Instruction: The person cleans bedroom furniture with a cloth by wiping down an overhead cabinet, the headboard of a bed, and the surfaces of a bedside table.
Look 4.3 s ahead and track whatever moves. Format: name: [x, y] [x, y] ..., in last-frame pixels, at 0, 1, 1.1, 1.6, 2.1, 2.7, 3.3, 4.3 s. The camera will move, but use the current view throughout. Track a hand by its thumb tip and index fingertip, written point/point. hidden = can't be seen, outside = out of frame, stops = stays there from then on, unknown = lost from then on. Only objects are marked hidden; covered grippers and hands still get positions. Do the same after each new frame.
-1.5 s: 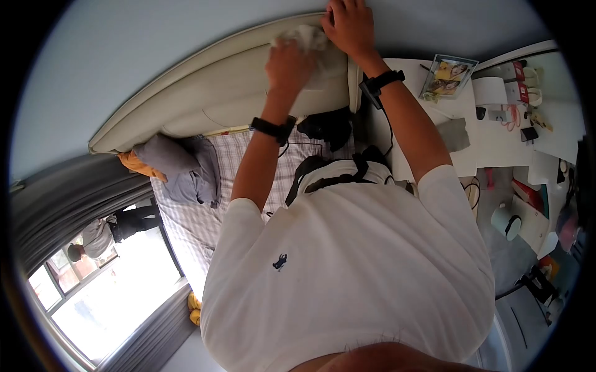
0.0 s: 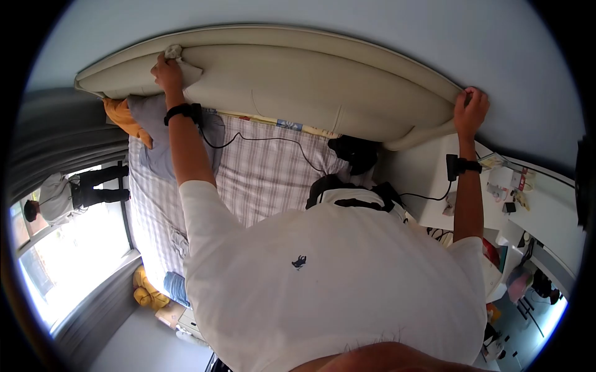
crumpled off-white cloth: [183, 65] [356, 88] [366, 93] [284, 74] [373, 102] [445, 104] [445, 120] [468, 113]
left hand: [169, 60]/[162, 53] [362, 89]/[343, 67] [371, 96]/[355, 75] [276, 61]/[253, 59] [358, 90]/[342, 84] [402, 69]/[392, 63] [401, 69]/[403, 56] [401, 70]/[403, 56]
right hand: [463, 92]/[467, 90] [464, 95]/[467, 94] [464, 96]/[467, 95] [465, 100]/[470, 98] [459, 105]/[466, 101] [432, 127]/[446, 110] [439, 135]/[455, 119] [465, 124]/[477, 113]

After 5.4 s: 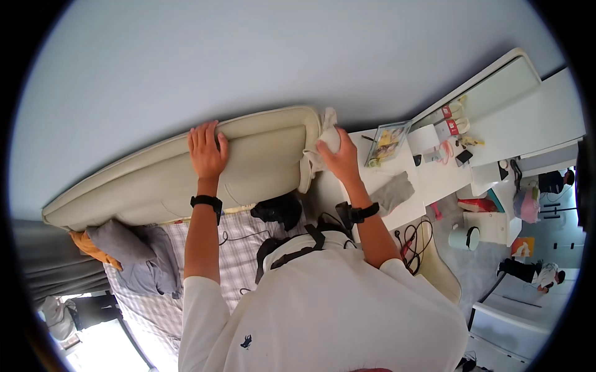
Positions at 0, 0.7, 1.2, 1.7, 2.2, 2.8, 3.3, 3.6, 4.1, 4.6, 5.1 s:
crumpled off-white cloth: [325, 139] [324, 145] [319, 153] [323, 141] [256, 167] [107, 190] [82, 193] [77, 198] [75, 200] [95, 194] [144, 182]
right hand: [319, 143]/[332, 129] [315, 148]/[330, 136] [307, 156]/[321, 146] [323, 133]/[321, 133] [261, 154]/[260, 140] [157, 185]/[141, 179] [144, 190]/[127, 182] [144, 188]/[128, 182] [145, 189]/[127, 184] [147, 194]/[126, 185] [179, 181]/[178, 176]

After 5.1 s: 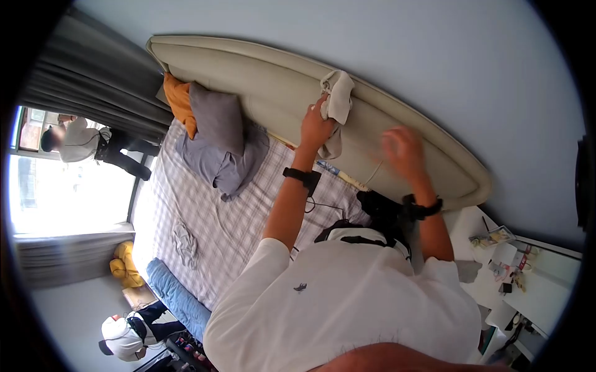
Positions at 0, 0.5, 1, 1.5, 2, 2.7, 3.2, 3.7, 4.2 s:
crumpled off-white cloth: [336, 104] [260, 79] [274, 60] [386, 107] [487, 204] [251, 61] [255, 62] [268, 63] [324, 81]
left hand: [336, 115]/[326, 94] [257, 81]/[242, 75] [281, 76]/[274, 65] [390, 134]/[383, 123] [474, 214]/[483, 197] [252, 67]/[243, 57] [253, 72]/[251, 57] [269, 71]/[272, 59] [324, 98]/[327, 87]
right hand: [386, 141]/[388, 136] [443, 145]/[451, 145] [439, 143]/[451, 141] [430, 160]/[439, 155] [459, 212]/[476, 206] [460, 163]/[466, 149] [351, 89]/[350, 78] [350, 86]/[349, 80] [352, 91]/[348, 82]

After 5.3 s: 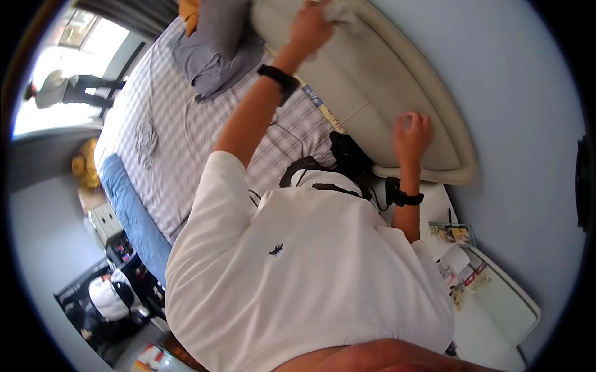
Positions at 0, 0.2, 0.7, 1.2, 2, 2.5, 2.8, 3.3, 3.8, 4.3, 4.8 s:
crumpled off-white cloth: [337, 17] [326, 5] [328, 6] [415, 137] [386, 280] [394, 271] [394, 267] [403, 278] [392, 266] [389, 265] [385, 252]
left hand: [333, 25]/[331, 4] [315, 10]/outside [322, 10]/outside [405, 139]/[421, 125] [392, 247]/[405, 238] [386, 255]/[402, 252] [386, 255]/[403, 252] [386, 256]/[402, 251] [385, 255]/[402, 250] [385, 253]/[401, 245] [373, 245]/[387, 239]
right hand: [401, 116]/[408, 115] [424, 132]/[433, 138] [424, 132]/[438, 140] [403, 153]/[426, 139] [381, 283]/[396, 283] [386, 271]/[404, 274] [384, 268]/[402, 271] [394, 276]/[409, 279] [383, 270]/[400, 271] [379, 269]/[394, 270] [387, 266]/[395, 255]

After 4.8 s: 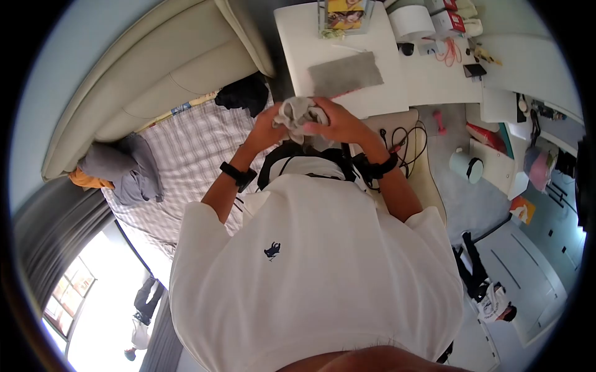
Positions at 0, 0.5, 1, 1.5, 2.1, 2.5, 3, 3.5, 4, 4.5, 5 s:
crumpled off-white cloth: [300, 116] [305, 59] [319, 101] [314, 62] [306, 81] [297, 92] [295, 108] [290, 106] [281, 62] [295, 101] [281, 45]
flat gray rectangular cloth: [346, 74] [352, 86] [372, 102] [370, 100] [367, 95] stops
left hand: [289, 125]/[291, 104] [297, 64]/[299, 44] [315, 127]/[318, 96] [318, 81]/[307, 48] [314, 96]/[290, 74] [306, 107]/[291, 100] [301, 107]/[306, 113] [293, 105]/[293, 105] [276, 58]/[282, 58] [298, 94]/[292, 97] [281, 39]/[278, 49]
right hand: [310, 124]/[311, 105] [347, 96]/[357, 91] [366, 100]/[381, 103] [365, 99]/[379, 106] [365, 102]/[376, 107] [346, 104]/[352, 96] [316, 100]/[315, 88] stops

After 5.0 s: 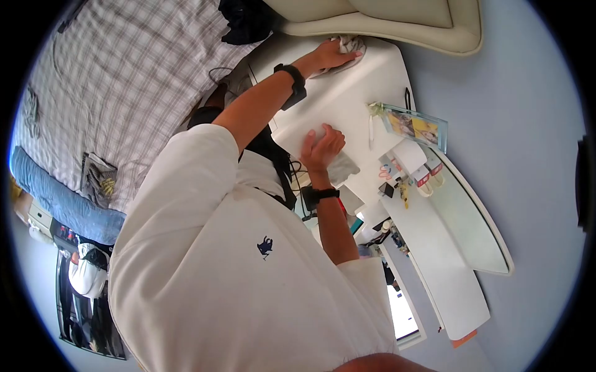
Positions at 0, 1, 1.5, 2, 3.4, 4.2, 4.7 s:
crumpled off-white cloth: [346, 50] [344, 50] [273, 100] [268, 87] [271, 108] [269, 68] [321, 49]
left hand: [359, 56]/[336, 44] [355, 53]/[340, 50] [272, 116]/[276, 100] [269, 96]/[270, 83] [274, 116]/[280, 106] [274, 71]/[271, 73] [329, 52]/[322, 44]

